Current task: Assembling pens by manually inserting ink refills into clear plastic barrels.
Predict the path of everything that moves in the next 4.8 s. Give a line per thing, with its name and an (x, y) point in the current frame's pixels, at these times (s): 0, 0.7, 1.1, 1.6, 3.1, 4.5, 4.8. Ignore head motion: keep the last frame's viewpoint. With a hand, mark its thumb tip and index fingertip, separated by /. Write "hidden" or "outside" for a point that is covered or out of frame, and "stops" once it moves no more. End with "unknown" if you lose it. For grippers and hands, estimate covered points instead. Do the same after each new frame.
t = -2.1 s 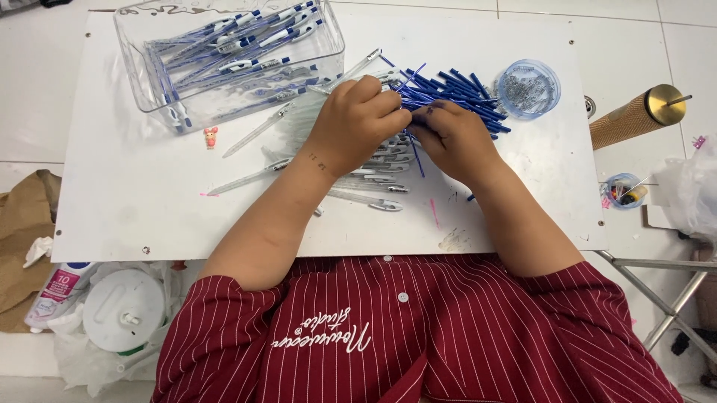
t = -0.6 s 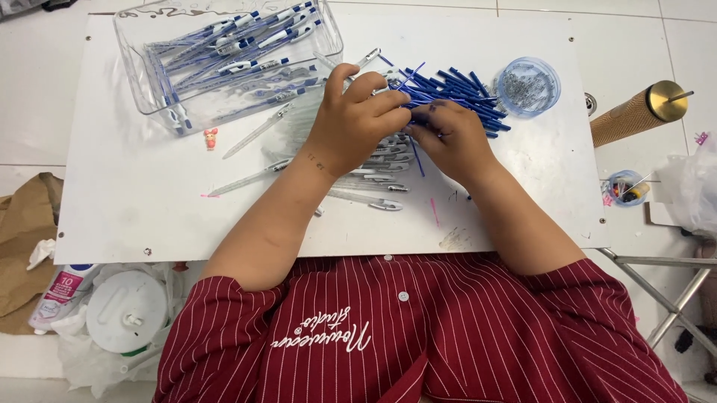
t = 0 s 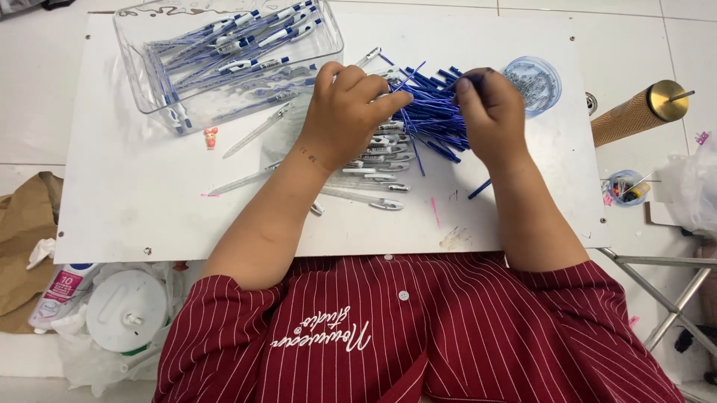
clear pen with white clip: (381, 94) (372, 80) (374, 78) (399, 102) hidden hidden hidden
clear pen with white clip: hidden hidden hidden hidden hidden (269, 43) (387, 126)
left hand: (383, 97)/(406, 96) (373, 94)/(396, 92) (376, 92)/(398, 78) (419, 110)/(421, 118) (305, 82)/(263, 95) (304, 41)/(266, 39) (398, 132)/(397, 103)
right hand: (462, 85)/(455, 86) (506, 80)/(494, 81) (458, 97)/(461, 90) (443, 95)/(412, 116) (505, 63)/(507, 80) (501, 59)/(508, 48) (410, 135)/(414, 123)

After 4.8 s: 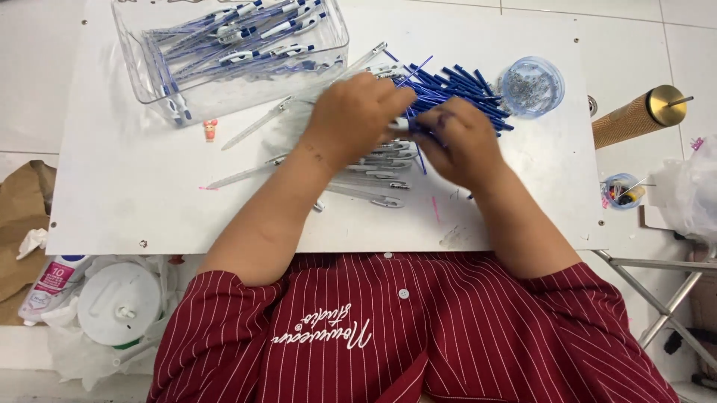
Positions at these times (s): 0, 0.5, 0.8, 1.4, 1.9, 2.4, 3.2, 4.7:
clear pen with white clip: (390, 123) (407, 132) (402, 117) (388, 99) (381, 98) (389, 94) (411, 122) (404, 77)
left hand: (400, 129)/(401, 100) (420, 149)/(406, 117) (417, 117)/(421, 105) (397, 102)/(386, 97) (385, 93)/(383, 96) (396, 106)/(398, 106) (417, 121)/(407, 114) (432, 102)/(437, 97)
right hand: (413, 133)/(418, 121) (425, 127)/(428, 151) (448, 102)/(443, 125) (481, 88)/(470, 83) (476, 101)/(470, 90) (444, 104)/(439, 98) (431, 104)/(411, 118) (451, 101)/(433, 125)

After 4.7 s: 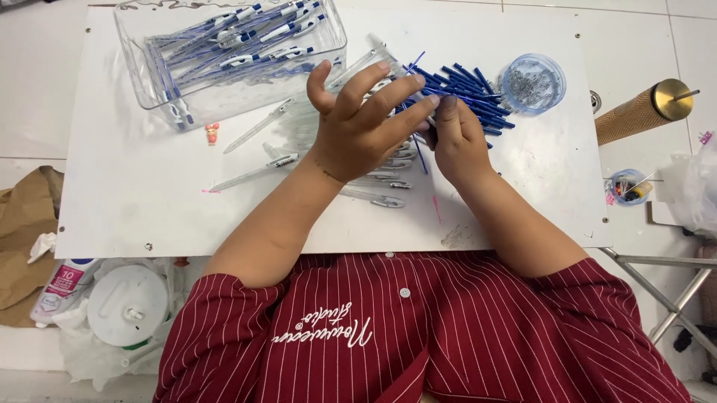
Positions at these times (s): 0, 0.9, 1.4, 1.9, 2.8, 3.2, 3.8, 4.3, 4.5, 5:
clear pen with white clip: hidden hidden hidden hidden (409, 102) (406, 112) (386, 89) (400, 100) (404, 107) (395, 94)
left hand: (429, 101)/(435, 95) (383, 94)/(366, 79) (293, 42)/(258, 50) (306, 57)/(258, 95) (404, 102)/(409, 95) (406, 117)/(409, 106) (384, 99)/(405, 86) (403, 101)/(420, 102) (414, 107)/(420, 113) (390, 95)/(428, 93)
right hand: (450, 99)/(433, 123) (514, 57)/(517, 62) (502, 64)/(513, 70) (513, 55)/(517, 71) (438, 103)/(436, 100) (436, 103)/(439, 124) (480, 77)/(479, 77) (447, 91)/(427, 106) (442, 96)/(415, 127) (427, 118)/(420, 113)

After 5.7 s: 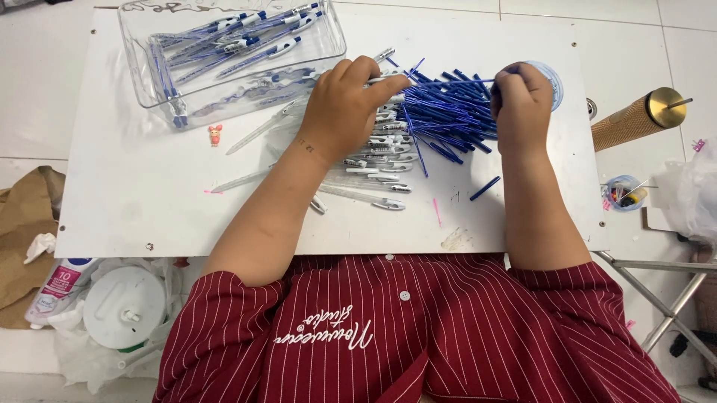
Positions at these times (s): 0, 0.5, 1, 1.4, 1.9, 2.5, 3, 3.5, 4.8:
clear pen with white clip: (383, 78) (388, 75) (407, 103) hidden hidden hidden hidden hidden hidden
clear pen with white clip: hidden hidden hidden hidden hidden hidden hidden (296, 19) (365, 69)
left hand: (367, 93)/(406, 83) (383, 81)/(406, 76) (430, 113)/(433, 115) (407, 94)/(423, 100) (343, 54)/(334, 34) (288, 41)/(259, 100) (297, 54)/(269, 86) (286, 19)/(283, 25) (362, 65)/(353, 73)
right hand: (504, 76)/(493, 80) (479, 73)/(486, 74) (452, 93)/(422, 114) (456, 83)/(441, 113) (520, 66)/(523, 69) (514, 67)/(518, 76) (504, 67)/(509, 75) (511, 58)/(513, 64) (527, 66)/(514, 78)

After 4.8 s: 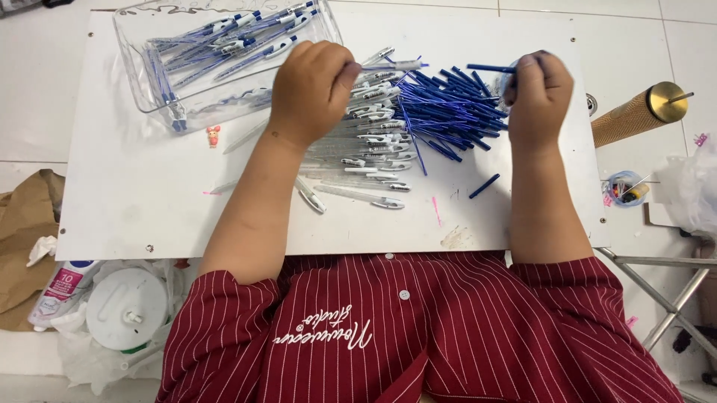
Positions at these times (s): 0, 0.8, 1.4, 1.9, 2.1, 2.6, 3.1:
clear pen with white clip: (361, 68) (399, 91) (344, 46) (352, 87) (365, 106) (365, 106) hidden
dark blue plastic tube: (493, 68) (439, 58) stops
left hand: (358, 64)/(349, 73) (392, 86)/(389, 86) (339, 46)/(339, 40) (364, 82)/(356, 84) (364, 90)/(361, 86) (371, 77)/(371, 79) (412, 109)/(408, 106)
right hand: (525, 63)/(512, 75) (448, 89)/(439, 108) (461, 86)/(466, 79) (475, 77)/(475, 75) (469, 80)/(471, 79) (458, 86)/(460, 83) (434, 110)/(433, 100)

